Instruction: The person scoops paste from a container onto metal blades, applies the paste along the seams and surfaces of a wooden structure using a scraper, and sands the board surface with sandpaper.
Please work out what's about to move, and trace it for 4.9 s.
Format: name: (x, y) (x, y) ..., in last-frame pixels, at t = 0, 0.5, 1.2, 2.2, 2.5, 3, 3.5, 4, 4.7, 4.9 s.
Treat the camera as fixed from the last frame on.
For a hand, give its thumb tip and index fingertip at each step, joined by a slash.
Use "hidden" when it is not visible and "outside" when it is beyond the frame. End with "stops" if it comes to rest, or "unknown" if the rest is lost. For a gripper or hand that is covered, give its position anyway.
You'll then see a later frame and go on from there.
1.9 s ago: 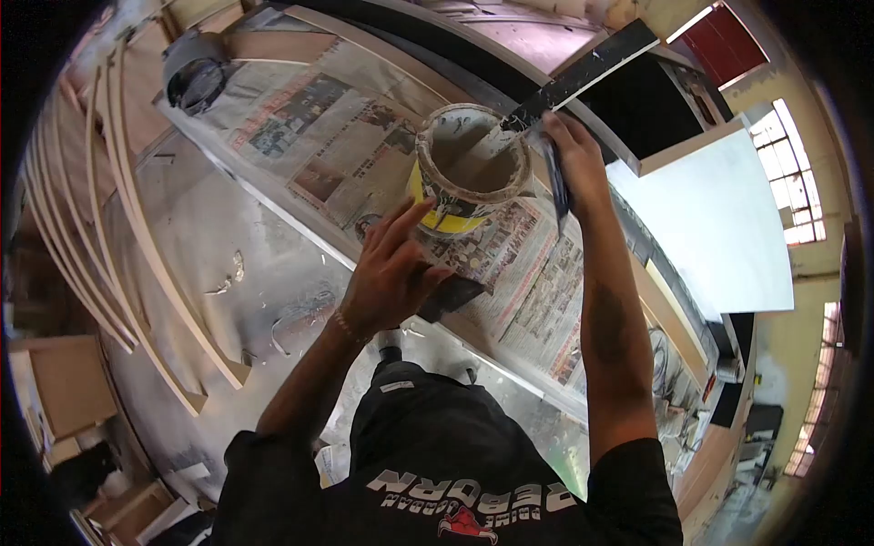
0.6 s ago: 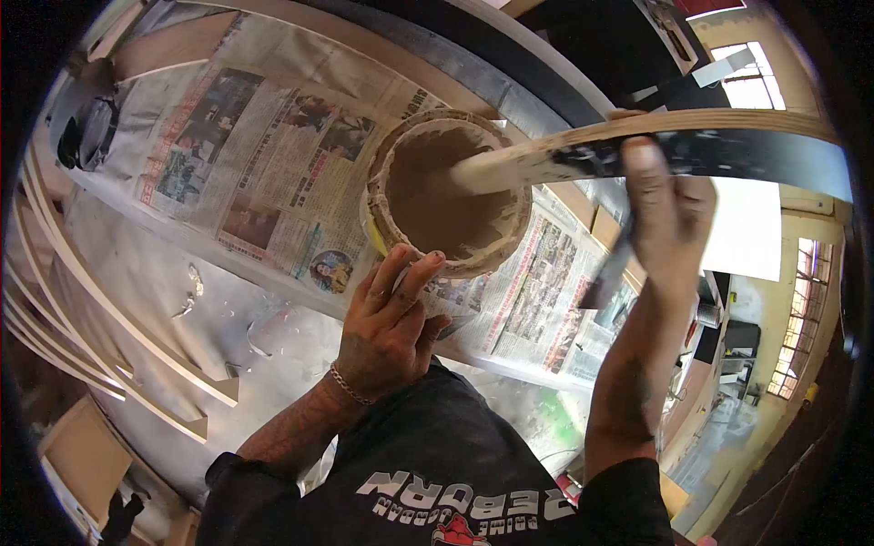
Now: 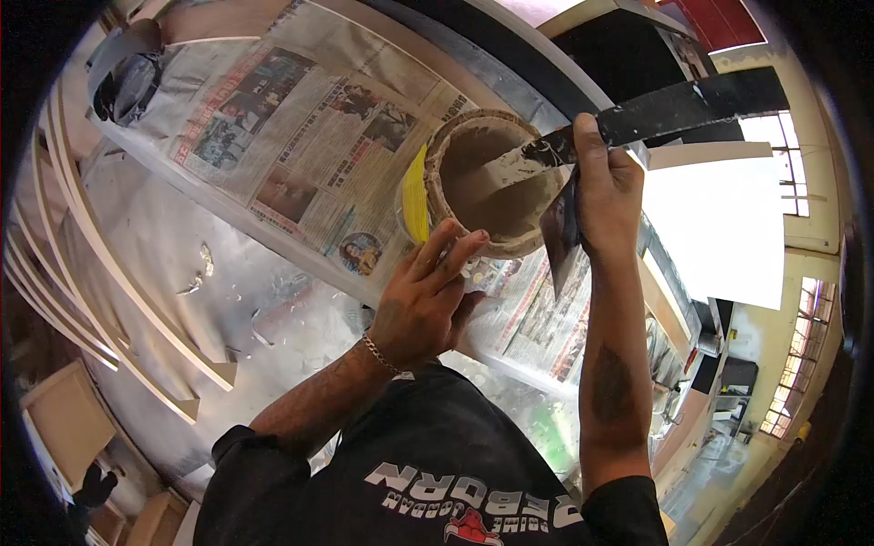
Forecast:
long black wooden stirring stick: (601, 130) (705, 161) (767, 232) (754, 285) (770, 202) (610, 88) stops
brownish metal blade with paste blob: hidden hidden (497, 236) (491, 243) (438, 279) (375, 292) (641, 407) (648, 383) (673, 372) (648, 338)
dark steel scraper blade: (561, 235) (722, 300) (797, 414) (773, 448) (813, 381) (599, 278) (621, 431) (677, 424) (679, 392) (697, 349)
left hand: (472, 296)/(455, 288) (480, 303)/(457, 299) (452, 203)/(486, 192) (477, 211)/(494, 194) (410, 264)/(430, 232) (306, 332)/(328, 277) (613, 434)/(639, 435) (643, 385)/(641, 380) (685, 359)/(679, 354) (661, 330)/(654, 319)
right hand: (585, 118)/(563, 138) (791, 160)/(746, 168) unknown

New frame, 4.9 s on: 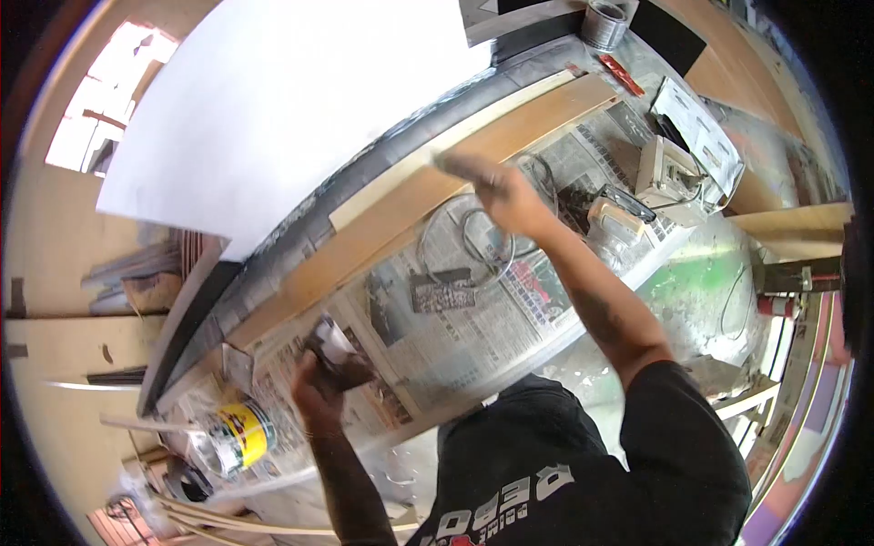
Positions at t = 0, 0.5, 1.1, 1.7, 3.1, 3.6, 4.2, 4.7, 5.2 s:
brownish metal blade with paste blob: (337, 352) (363, 359) (366, 354) (366, 358) (367, 354) (367, 356) (363, 360) (338, 308) (357, 331)
dark steel scraper blade: (462, 167) (475, 70) (471, 72) (458, 72) (465, 78) (381, 109) (361, 316) (429, 288) (493, 105)
left hand: (307, 352)/(320, 329) (343, 352)/(345, 338) (345, 347)/(347, 332) (345, 351)/(347, 339) (347, 350)/(351, 336) (346, 352)/(349, 340) (338, 344)/(349, 325) (324, 334)/(322, 312) (334, 327)/(338, 318)
right hand: (484, 192)/(453, 164) (475, 81)/(477, 58) (467, 86)/(471, 61) (460, 85)/(464, 59) (458, 91)/(463, 70) (385, 121)/(393, 93) (402, 327)/(358, 316) (464, 268)/(440, 269) (500, 118)/(492, 112)

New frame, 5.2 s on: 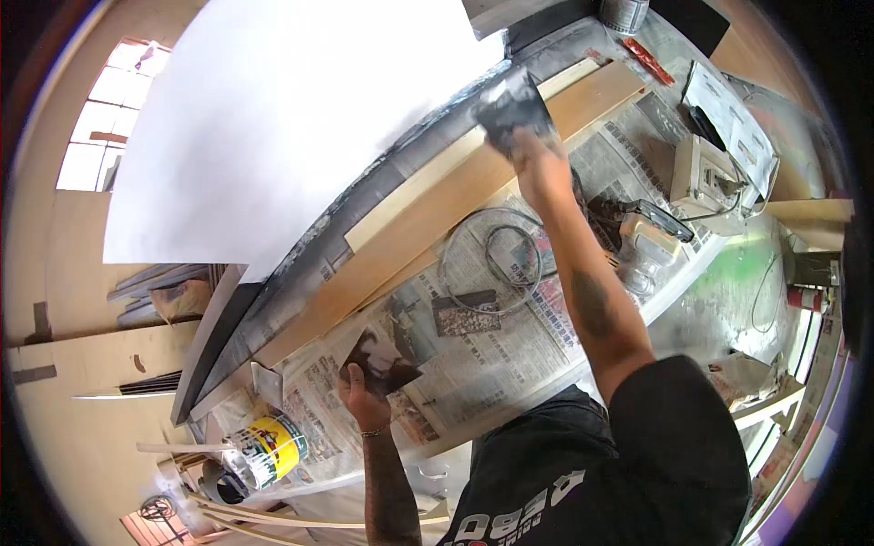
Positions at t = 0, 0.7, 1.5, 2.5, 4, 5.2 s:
brownish metal blade with paste blob: (378, 363) (383, 374) (382, 374) (384, 372) (363, 394) (384, 361)
dark steel scraper blade: (511, 112) (503, 48) (512, 50) (466, 71) (353, 399) (542, 117)
left hand: (355, 361)/(359, 350) (356, 369)/(362, 358) (357, 369)/(363, 359) (360, 369)/(367, 360) (347, 395)/(352, 383) (375, 373)/(374, 365)
right hand: (519, 127)/(509, 120) (506, 60)/(508, 42) (508, 64)/(511, 47) (464, 88)/(467, 63) (395, 400)/(337, 394) (546, 139)/(540, 131)

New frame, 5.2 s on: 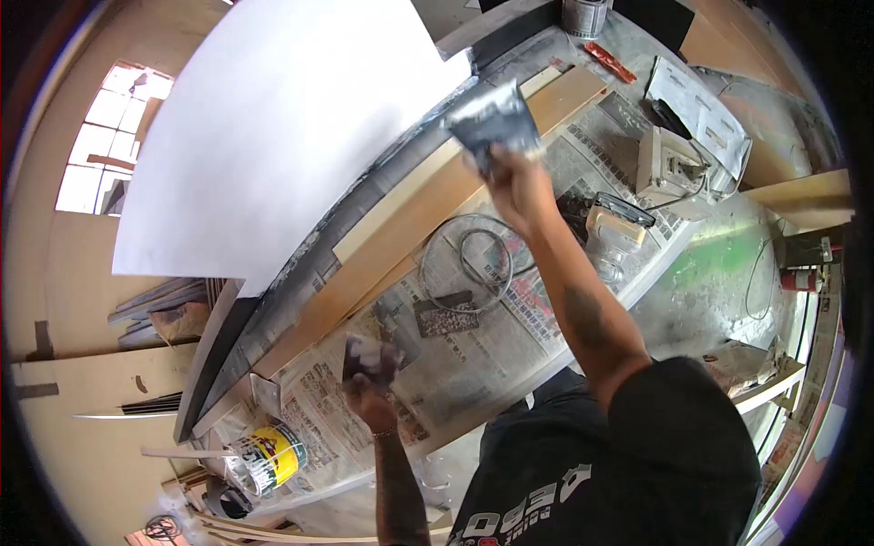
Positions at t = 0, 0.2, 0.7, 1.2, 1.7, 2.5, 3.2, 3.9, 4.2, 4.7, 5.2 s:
brownish metal blade with paste blob: (371, 362) (382, 378) (382, 375) (384, 374) (387, 375) (384, 374) (365, 376) (365, 352) (385, 381) stops
dark steel scraper blade: (493, 126) (486, 77) (453, 74) (472, 65) (450, 81) (388, 130) (338, 275) (475, 70) (470, 64) (422, 98) (371, 145)
left hand: (364, 373)/(363, 366) (360, 382)/(361, 373) (364, 378)/(366, 371) (365, 377)/(370, 372) (367, 379)/(370, 372) (366, 380)/(367, 369) (345, 383)/(352, 367) (342, 359)/(348, 340) (367, 383)/(367, 372) stops
right hand: (497, 145)/(493, 138) (484, 98)/(483, 91) (452, 88)/(460, 74) (468, 78)/(471, 62) (445, 98)/(448, 80) (385, 151)/(393, 126) (343, 283)/(321, 268) (471, 86)/(475, 68) (462, 76)/(470, 58) (421, 113)/(430, 88) (374, 161)/(380, 133)

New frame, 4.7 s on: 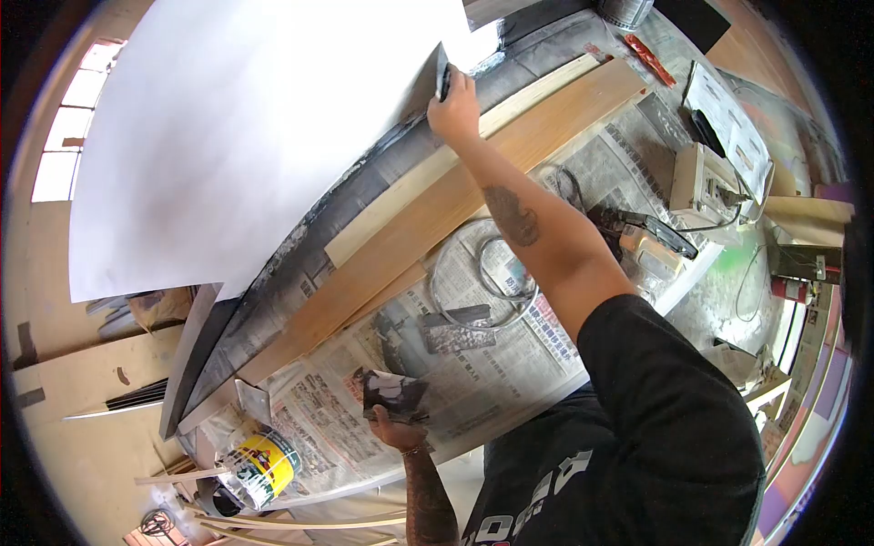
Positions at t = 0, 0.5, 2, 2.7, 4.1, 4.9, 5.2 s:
brownish metal blade with paste blob: (393, 396) (394, 396) (400, 412) (383, 380) stops
dark steel scraper blade: (442, 72) (376, 126) (461, 350) (499, 41) (501, 43) (501, 39) (488, 48)
left hand: (374, 403)/(371, 389) (373, 405)/(371, 386) (400, 420)/(396, 402) (361, 388)/(360, 374) stops
right hand: (439, 91)/(453, 61) (378, 145)/(388, 111) (484, 321)/(455, 328) (484, 57)/(495, 44) (492, 62)/(500, 44) (497, 55)/(495, 42) (485, 64)/(485, 45)

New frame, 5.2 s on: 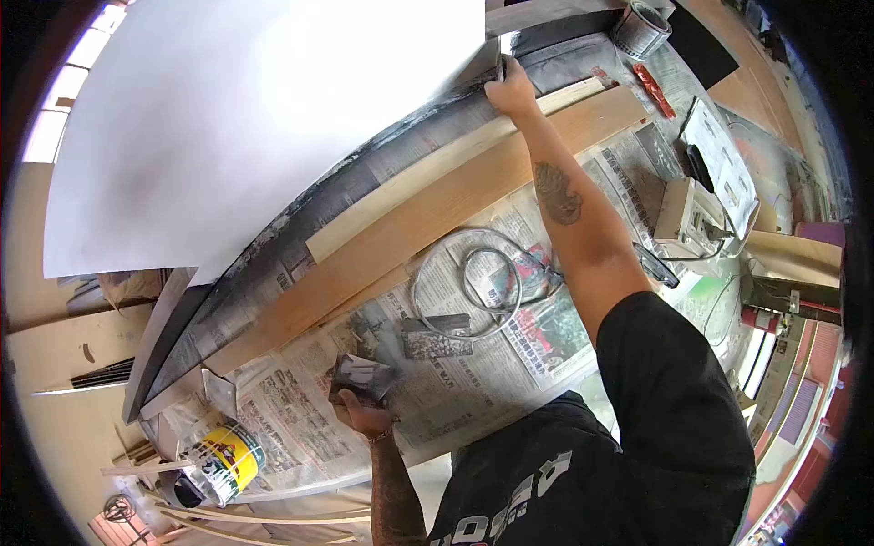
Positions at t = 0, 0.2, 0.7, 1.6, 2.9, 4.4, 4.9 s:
brownish metal blade with paste blob: (363, 379) (364, 380) (365, 382) (340, 393) (342, 427) stops
dark steel scraper blade: (500, 59) (486, 65) (428, 93) (306, 261) (486, 73) (501, 60) (501, 57)
left hand: (340, 386)/(338, 371) (339, 387)/(343, 375) (340, 389)/(332, 373) (321, 402)/(324, 383) (322, 432)/(327, 413) stops
right hand: (495, 74)/(497, 54) (479, 83)/(481, 60) (418, 117)/(430, 85) (320, 271)/(297, 244) (480, 84)/(498, 65) (491, 68)/(501, 57) (488, 70)/(500, 60)

